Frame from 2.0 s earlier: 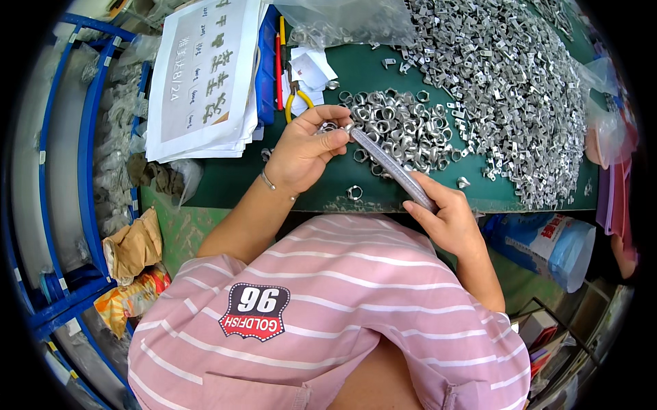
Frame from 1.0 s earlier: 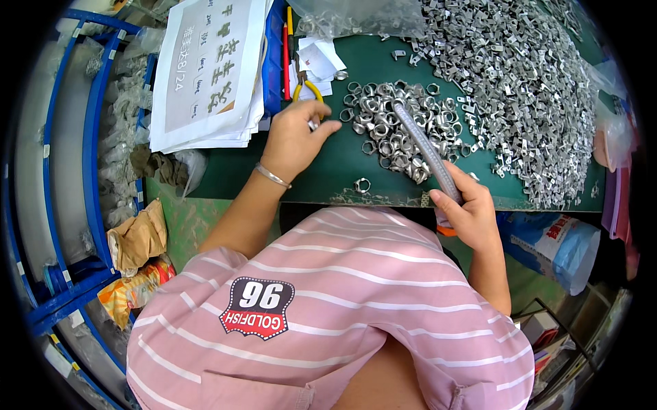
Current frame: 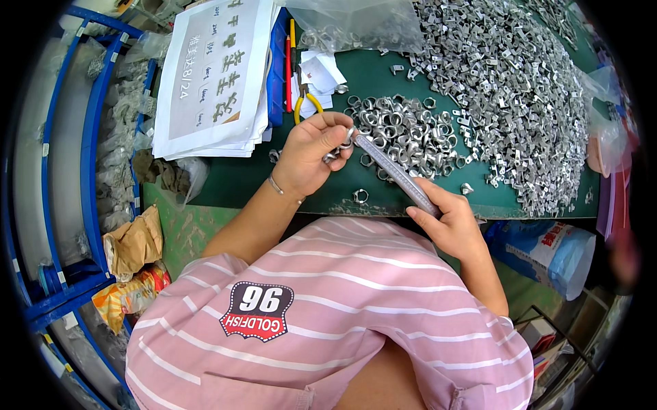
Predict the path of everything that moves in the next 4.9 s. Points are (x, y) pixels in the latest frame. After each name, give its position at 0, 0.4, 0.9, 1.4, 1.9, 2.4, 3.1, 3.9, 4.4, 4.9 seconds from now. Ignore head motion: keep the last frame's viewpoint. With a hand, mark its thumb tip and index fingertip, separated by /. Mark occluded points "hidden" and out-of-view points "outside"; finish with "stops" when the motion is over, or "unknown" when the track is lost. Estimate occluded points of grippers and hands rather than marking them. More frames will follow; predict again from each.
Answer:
metal ring sizing stick: (397, 173) (378, 174) (420, 166) (431, 163) (407, 159) (394, 166) (390, 174) (437, 161) (460, 164) (442, 162)
bunch of silver rings: (331, 155) (344, 163) (316, 110) (331, 119) (346, 127) (350, 142) (354, 163) (325, 63) hidden hidden
silver ring: (350, 134) (370, 166) hidden hidden hidden hidden hidden hidden hidden hidden
silver ring: (342, 88) (342, 88) (342, 88) (350, 88) (368, 116) (384, 154) (383, 165) hidden hidden hidden
left hand: (342, 128)/(352, 125) (368, 180)/(371, 161) (321, 84)/(330, 85) (346, 91)/(346, 88) (362, 114)/(373, 106) (382, 164)/(386, 143) (378, 165)/(380, 150) (329, 31)/(333, 25) outside (365, 126)/(368, 116)
right hand: (413, 212)/(412, 181) (398, 211)/(395, 179) (426, 206)/(428, 176) (433, 205)/(438, 176) (420, 200)/(422, 168) (413, 206)/(411, 172) (413, 207)/(412, 174) (439, 201)/(445, 172) (452, 204)/(457, 176) (440, 200)/(447, 172)

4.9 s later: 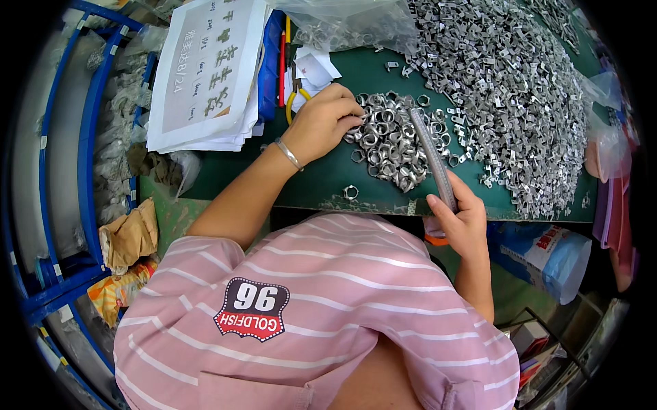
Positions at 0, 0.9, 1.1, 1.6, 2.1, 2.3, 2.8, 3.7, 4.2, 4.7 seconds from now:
metal ring sizing stick: (434, 160) (426, 160) (428, 162) (425, 164) (428, 170) (420, 167) (417, 170) (416, 167) stops
silver ring: (360, 121) (337, 124) (274, 152) (275, 150) (275, 150) (275, 150) (275, 150) (275, 150) hidden hidden
silver ring: hidden hidden hidden hidden (355, 136) (358, 136) (364, 140) (258, 169) (262, 163) (262, 163)
left hand: (357, 123)/(360, 113) (336, 135)/(336, 113) (277, 162)/(268, 147) (293, 165)/(290, 157) (353, 138)/(349, 124) (359, 146)/(345, 111) (362, 149)/(355, 120) (265, 173)/(257, 157) (335, 148)/(336, 138) (361, 154)/(353, 120)
right hand: (431, 199)/(440, 171) (425, 202)/(432, 174) (426, 202)/(433, 173) (422, 204)/(429, 175) (424, 207)/(432, 179) (419, 207)/(426, 179) (416, 208)/(423, 180) (416, 205)/(421, 177) stops

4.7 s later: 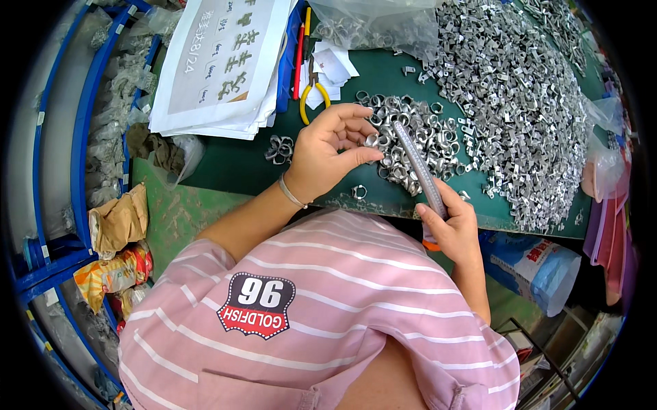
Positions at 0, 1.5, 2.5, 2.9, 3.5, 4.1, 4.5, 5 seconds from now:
metal ring sizing stick: (421, 170) (413, 173) (393, 171) (385, 180) (434, 170) (418, 173) (397, 177) (389, 185)
silver ring: (373, 141) (368, 131) (362, 131) (378, 170) (361, 161) (343, 151) hidden hidden
silver ring: hidden hidden hidden hidden (366, 145) (364, 135) (378, 149) (384, 176)
left hand: (376, 154)/(370, 120) (355, 128)/(366, 118) (361, 138)/(362, 126) (372, 185)/(377, 162) (356, 149)/(358, 141) (354, 123)/(376, 122) (377, 151)/(378, 142) (383, 195)/(383, 168)
right hand: (420, 209)/(427, 181) (415, 212)/(420, 185) (404, 209)/(406, 179) (400, 215)/(401, 183) (432, 209)/(440, 181) (420, 212)/(426, 183) (409, 211)/(413, 180) (404, 220)/(405, 187)

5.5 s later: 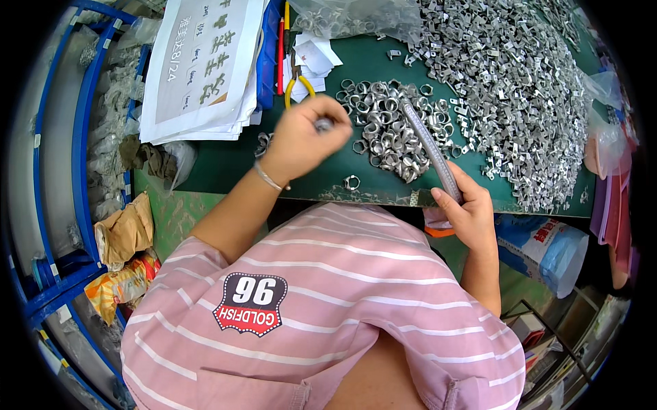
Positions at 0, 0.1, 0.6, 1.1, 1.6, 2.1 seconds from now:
metal ring sizing stick: (433, 152) (429, 153) (410, 158) (392, 162) (382, 172) (441, 155)
silver ring: (359, 147) (360, 147) (351, 125) (361, 132) (374, 165) hidden
left hand: (345, 128)/(346, 122) (355, 152)/(355, 144) (338, 117)/(353, 119) (355, 140)/(364, 128) (371, 181)/(375, 159) (365, 136)/(363, 128)
right hand: (433, 192)/(439, 162) (431, 193)/(436, 163) (417, 198)/(420, 167) (407, 199)/(407, 166) (399, 208)/(398, 173) (437, 195)/(445, 165)

